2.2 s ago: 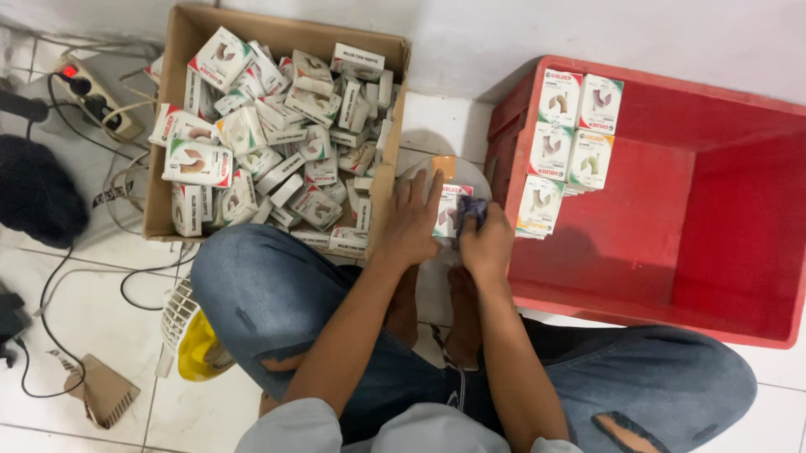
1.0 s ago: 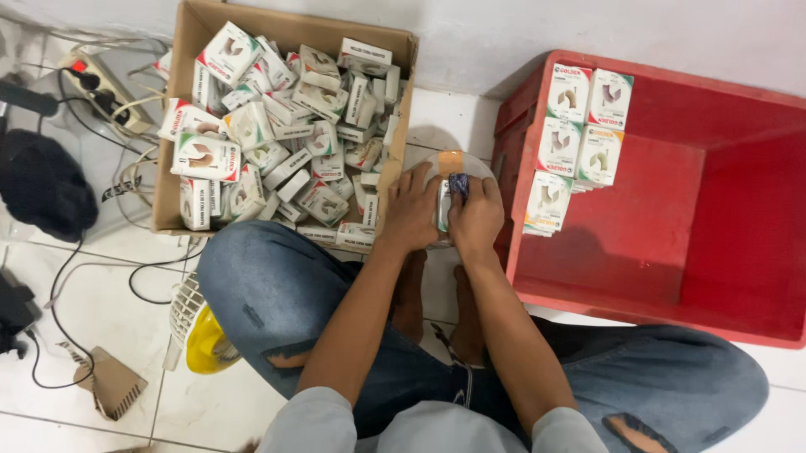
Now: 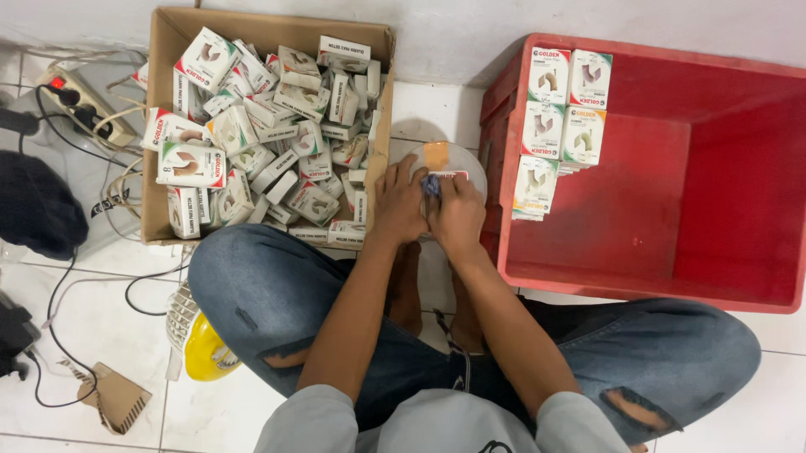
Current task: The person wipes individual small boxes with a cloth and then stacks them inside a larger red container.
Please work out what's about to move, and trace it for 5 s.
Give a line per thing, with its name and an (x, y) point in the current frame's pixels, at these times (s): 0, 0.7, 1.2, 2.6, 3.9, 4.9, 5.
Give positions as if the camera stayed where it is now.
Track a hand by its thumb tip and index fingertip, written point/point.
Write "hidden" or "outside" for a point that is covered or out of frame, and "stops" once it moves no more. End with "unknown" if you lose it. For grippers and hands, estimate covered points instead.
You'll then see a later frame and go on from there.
dark blue patterned cloth: (431, 186) (454, 187) (450, 180) (430, 177) (431, 178) (628, 219) (657, 226)
small white Golden box: (447, 190) (444, 197) (439, 197) (432, 198) (433, 200) (598, 190) (630, 199)
left hand: (426, 222)/(426, 172) (431, 225)/(427, 174) (419, 220)/(426, 173) (419, 215)/(418, 154) (423, 215)/(415, 150) (565, 223)/(571, 178) (601, 232)/(605, 190)
right hand: (436, 196)/(442, 187) (452, 201)/(466, 189) (454, 196)/(462, 186) (429, 187)/(440, 177) (434, 189)/(439, 180) (629, 209)/(638, 212) (656, 217)/(664, 220)

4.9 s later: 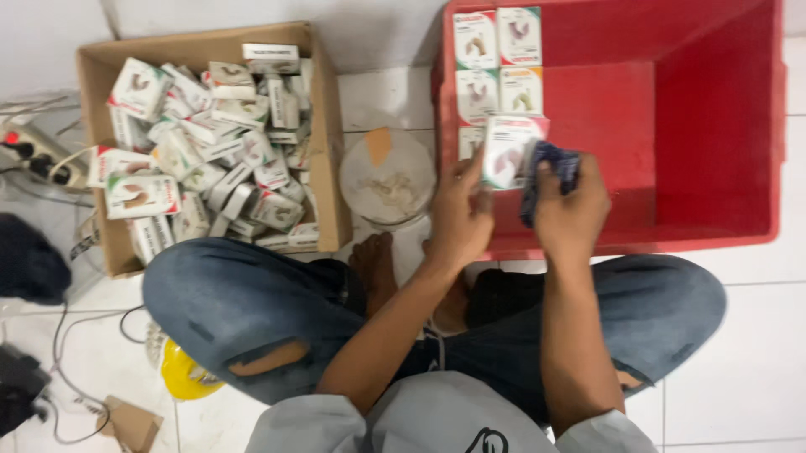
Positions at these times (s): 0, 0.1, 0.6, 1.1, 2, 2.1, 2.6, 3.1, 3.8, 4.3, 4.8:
dark blue patterned cloth: (549, 176) (588, 177) (530, 172) (523, 169) (546, 124) (476, 134) (236, 178) (222, 185) (263, 121) (399, 208) (414, 211)
small white Golden box: (513, 152) (554, 154) (505, 171) (503, 162) hidden hidden hidden hidden hidden hidden hidden
small white Golden box: (239, 201) (239, 201) (239, 201) (239, 201) (239, 201) (239, 201) (239, 201) (229, 208) (244, 126) (364, 174) (377, 172)
left hand: (486, 192)/(481, 145) (530, 194)/(526, 150) (516, 190)/(500, 174) (522, 182)/(515, 179) (360, 184)/(363, 155) (214, 214)/(232, 169) (177, 225)/(185, 225) (172, 196)/(175, 212) (190, 165)/(193, 148) (340, 194)/(340, 185) (198, 176)/(209, 151)
right hand: (548, 166)/(558, 167) (585, 168)/(594, 170) (529, 170)/(535, 166) (519, 165)/(524, 163) (556, 115)/(560, 124) (478, 123)/(485, 126) (215, 174)/(230, 156) (210, 180)/(218, 179) (261, 112)/(259, 110) (398, 201)/(405, 196) (412, 211)/(418, 208)

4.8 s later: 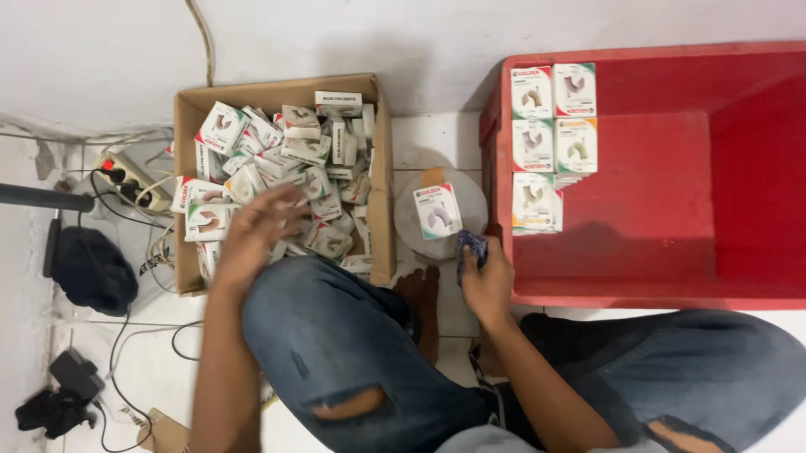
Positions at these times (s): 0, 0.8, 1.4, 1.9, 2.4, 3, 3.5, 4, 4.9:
dark blue patterned cloth: (471, 249) (447, 213) (445, 197) (429, 202) (424, 218) (453, 224) (444, 214) (448, 229) (444, 228)
small white Golden box: (437, 210) (434, 219) (428, 221) (419, 224) (425, 218) (422, 229) (429, 225) (436, 223) (435, 220)
left hand: (286, 205)/(295, 184) (427, 250)/(426, 194) (423, 249)/(410, 190) (424, 251)/(408, 187) (406, 243)/(400, 185) (429, 261)/(420, 188) (429, 256)/(421, 185) (428, 255)/(418, 186) (430, 254)/(410, 179)
right hand: (469, 249)/(474, 247) (447, 216)/(458, 208) (444, 204)/(453, 195) (430, 209)/(438, 201) (425, 226)/(432, 215) (448, 224)/(461, 224) (438, 215)/(448, 214) (453, 238)/(458, 226) (450, 237)/(452, 225)

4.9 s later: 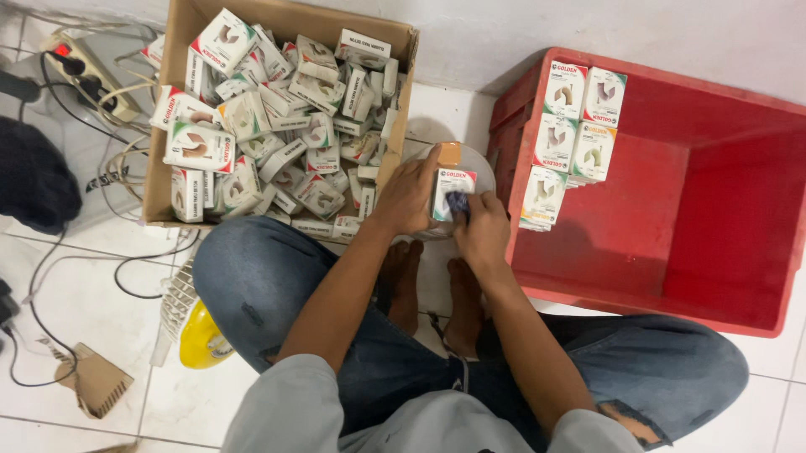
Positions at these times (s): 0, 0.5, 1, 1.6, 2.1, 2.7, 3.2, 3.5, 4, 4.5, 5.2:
dark blue patterned cloth: (457, 204) (464, 193) (464, 177) (480, 209) (617, 233) (579, 221) (583, 213) (581, 213) (624, 203) (363, 136) (288, 137)
small white Golden box: (453, 194) (452, 197) (450, 196) (456, 195) (597, 201) (567, 209) (567, 205) (567, 204) hidden hidden hidden
left hand: (439, 227)/(440, 145) (435, 227)/(438, 149) (438, 229)/(440, 149) (447, 234)/(434, 163) (560, 229)/(574, 184) (579, 231)/(578, 214) (602, 226)/(591, 219) (587, 223)/(576, 223) (396, 241)/(401, 201) (247, 196)/(240, 180) (252, 158)/(229, 156)
right hand: (461, 214)/(467, 202) (467, 203)/(475, 194) (466, 188)/(474, 179) (474, 214)/(485, 211) (621, 228)/(630, 225) (581, 217)/(588, 218) (581, 214)/(583, 215) (581, 212)/(584, 211) (635, 198)/(640, 203) (359, 124)/(357, 116) (280, 126)/(281, 125)

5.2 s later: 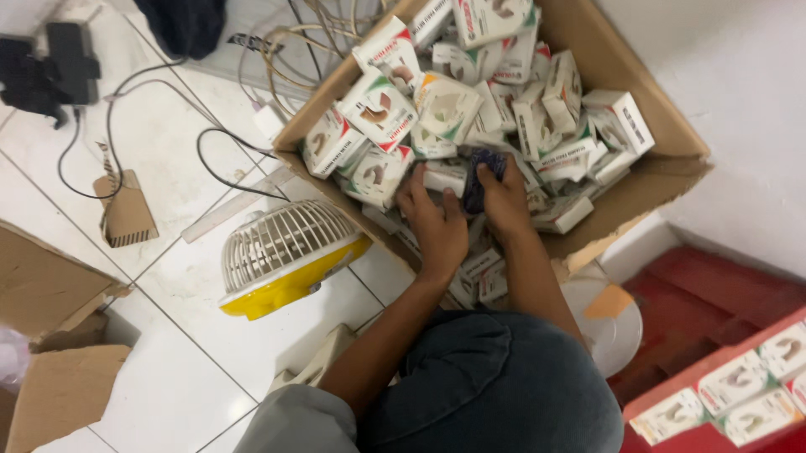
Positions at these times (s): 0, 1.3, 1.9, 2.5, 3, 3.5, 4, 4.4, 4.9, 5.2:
dark blue patterned cloth: (482, 177) (604, 404) (624, 382) (635, 358) (626, 357) (626, 361) (625, 374) (639, 379) (634, 380) (614, 366)
small white Golden box: (443, 179) (575, 313) (574, 326) (571, 322) (572, 330) (565, 321) (568, 324) (571, 324) stops
left hand: (440, 192)/(415, 165) (612, 362)/(629, 328) (562, 400)/(644, 360) (563, 392)/(639, 357) (563, 379)/(651, 367) (561, 385)/(643, 350) (560, 377)/(638, 354) (557, 383)/(634, 351) (558, 386)/(633, 350) (559, 378)/(631, 352)
right hand: (486, 163)/(484, 156) (616, 398)/(618, 396) (611, 387)/(633, 393) (621, 363)/(646, 368) (611, 361)/(638, 367) (614, 365)/(637, 371) (612, 378)/(634, 387) (626, 380)/(652, 390) (617, 385)/(643, 395) (595, 372)/(623, 381)

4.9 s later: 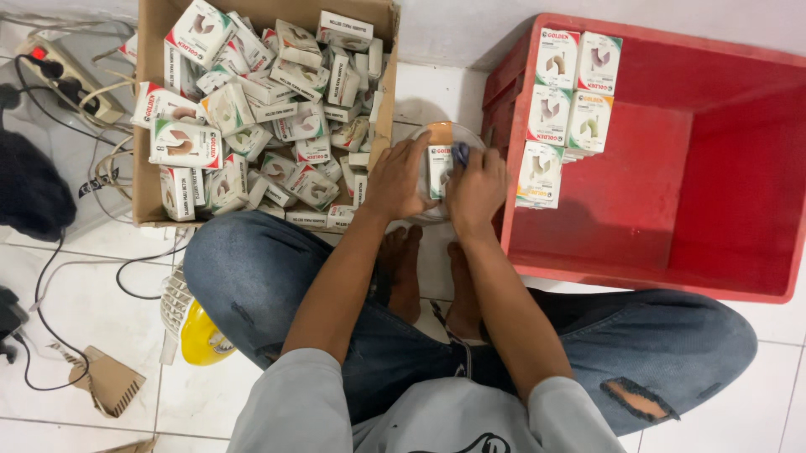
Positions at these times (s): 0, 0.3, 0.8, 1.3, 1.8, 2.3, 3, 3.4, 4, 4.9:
dark blue patterned cloth: (460, 155) (442, 158) (451, 150) (453, 178) (482, 153) (436, 150) (436, 182) (430, 168) (431, 178) (631, 187)
small white Golden box: (442, 171) (442, 168) (438, 170) (445, 159) (449, 169) (433, 167) (443, 166) (443, 162) (444, 163) (608, 159)
left hand: (430, 203)/(428, 134) (425, 198)/(428, 136) (425, 199)/(428, 134) (453, 195)/(444, 121) (440, 205)/(451, 139) (432, 199)/(422, 117) (424, 186)/(418, 115) (429, 185)/(420, 117) (433, 189)/(421, 118) (589, 196)/(588, 147)
right hand: (458, 169)/(469, 157) (440, 174)/(452, 161) (451, 163)/(461, 155) (451, 185)/(459, 182) (479, 158)/(489, 154) (441, 161)/(445, 150) (441, 194)/(440, 180) (432, 177)/(434, 164) (438, 190)/(438, 176) (636, 183)/(641, 181)

